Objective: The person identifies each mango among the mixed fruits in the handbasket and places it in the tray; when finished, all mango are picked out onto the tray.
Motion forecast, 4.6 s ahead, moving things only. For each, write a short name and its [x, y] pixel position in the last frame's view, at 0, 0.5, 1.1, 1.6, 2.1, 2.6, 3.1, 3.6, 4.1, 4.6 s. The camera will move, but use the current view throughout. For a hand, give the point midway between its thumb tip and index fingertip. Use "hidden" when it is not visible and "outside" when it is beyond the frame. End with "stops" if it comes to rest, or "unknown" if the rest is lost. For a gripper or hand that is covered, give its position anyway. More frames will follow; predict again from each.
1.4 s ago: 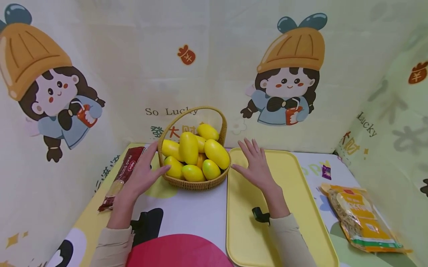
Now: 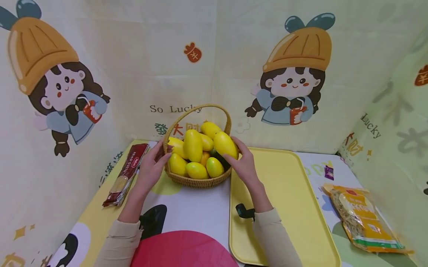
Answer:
yellow mango: [225, 146] [245, 148] [244, 157] stops
yellow mango: [215, 167] [215, 167] [215, 167] [215, 167] [215, 167] [215, 167] [215, 167] [214, 166] [220, 161] [250, 153]
right hand: [227, 146] [247, 148] [251, 156] [245, 157] [246, 157] [239, 151] [216, 159] [209, 165] [220, 157] [255, 147]

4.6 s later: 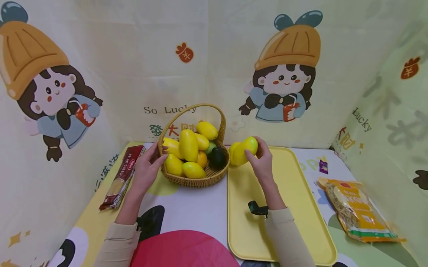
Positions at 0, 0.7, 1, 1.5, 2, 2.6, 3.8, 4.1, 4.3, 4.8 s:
yellow mango: [245, 151] [256, 158] [254, 155] [252, 153] stops
yellow mango: [193, 170] [193, 170] [193, 170] [193, 170] [193, 170] [193, 170] [192, 168] [196, 165] [201, 162] [223, 153]
right hand: [249, 145] [261, 151] [260, 153] [257, 155] [256, 151] [219, 157] [190, 168] [194, 163] [200, 157] [226, 146]

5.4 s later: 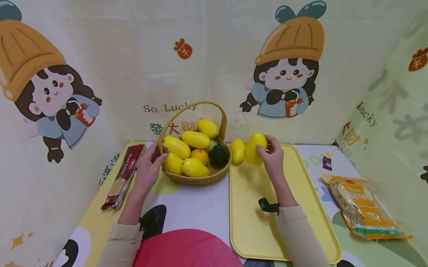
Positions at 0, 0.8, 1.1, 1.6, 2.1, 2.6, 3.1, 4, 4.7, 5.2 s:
yellow mango: [255, 149] [276, 154] [274, 154] [271, 153] [268, 149] stops
right hand: [261, 141] [281, 147] [280, 148] [278, 152] [277, 152] [270, 148] [233, 154] [191, 165] [190, 170] [191, 167]

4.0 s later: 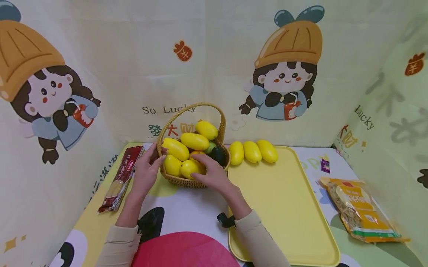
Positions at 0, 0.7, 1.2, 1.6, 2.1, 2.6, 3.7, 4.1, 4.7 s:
yellow mango: [192, 169] [194, 171] [197, 169] [200, 168] [209, 168] [223, 163] [268, 145] [283, 147] [285, 153]
right hand: [190, 167] [188, 171] [190, 169] [199, 164] [210, 164] [228, 162] [275, 146] [290, 148] [294, 153]

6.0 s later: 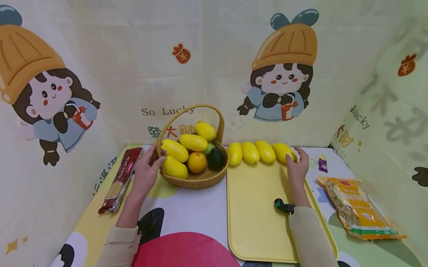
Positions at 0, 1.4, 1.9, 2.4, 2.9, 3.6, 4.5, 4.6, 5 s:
yellow mango: [194, 142] [194, 142] [194, 142] [191, 141] [198, 143] [217, 147] [239, 160] [242, 162] [242, 174]
right hand: [293, 151] [223, 147] [199, 144] [192, 142] [200, 144] [219, 149] [242, 162] [244, 165] [246, 174]

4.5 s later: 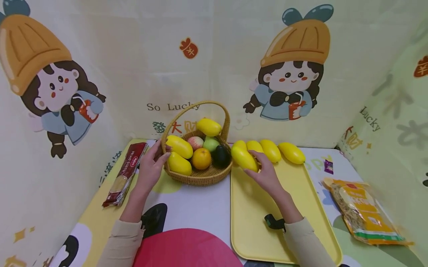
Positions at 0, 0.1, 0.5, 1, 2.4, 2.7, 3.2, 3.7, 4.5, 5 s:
yellow mango: [244, 159] [247, 161] [247, 173] [244, 180] [240, 178] stops
right hand: [247, 161] [249, 164] [250, 173] [246, 175] [242, 163] [230, 152] [211, 136] [204, 128] [202, 128] [204, 133]

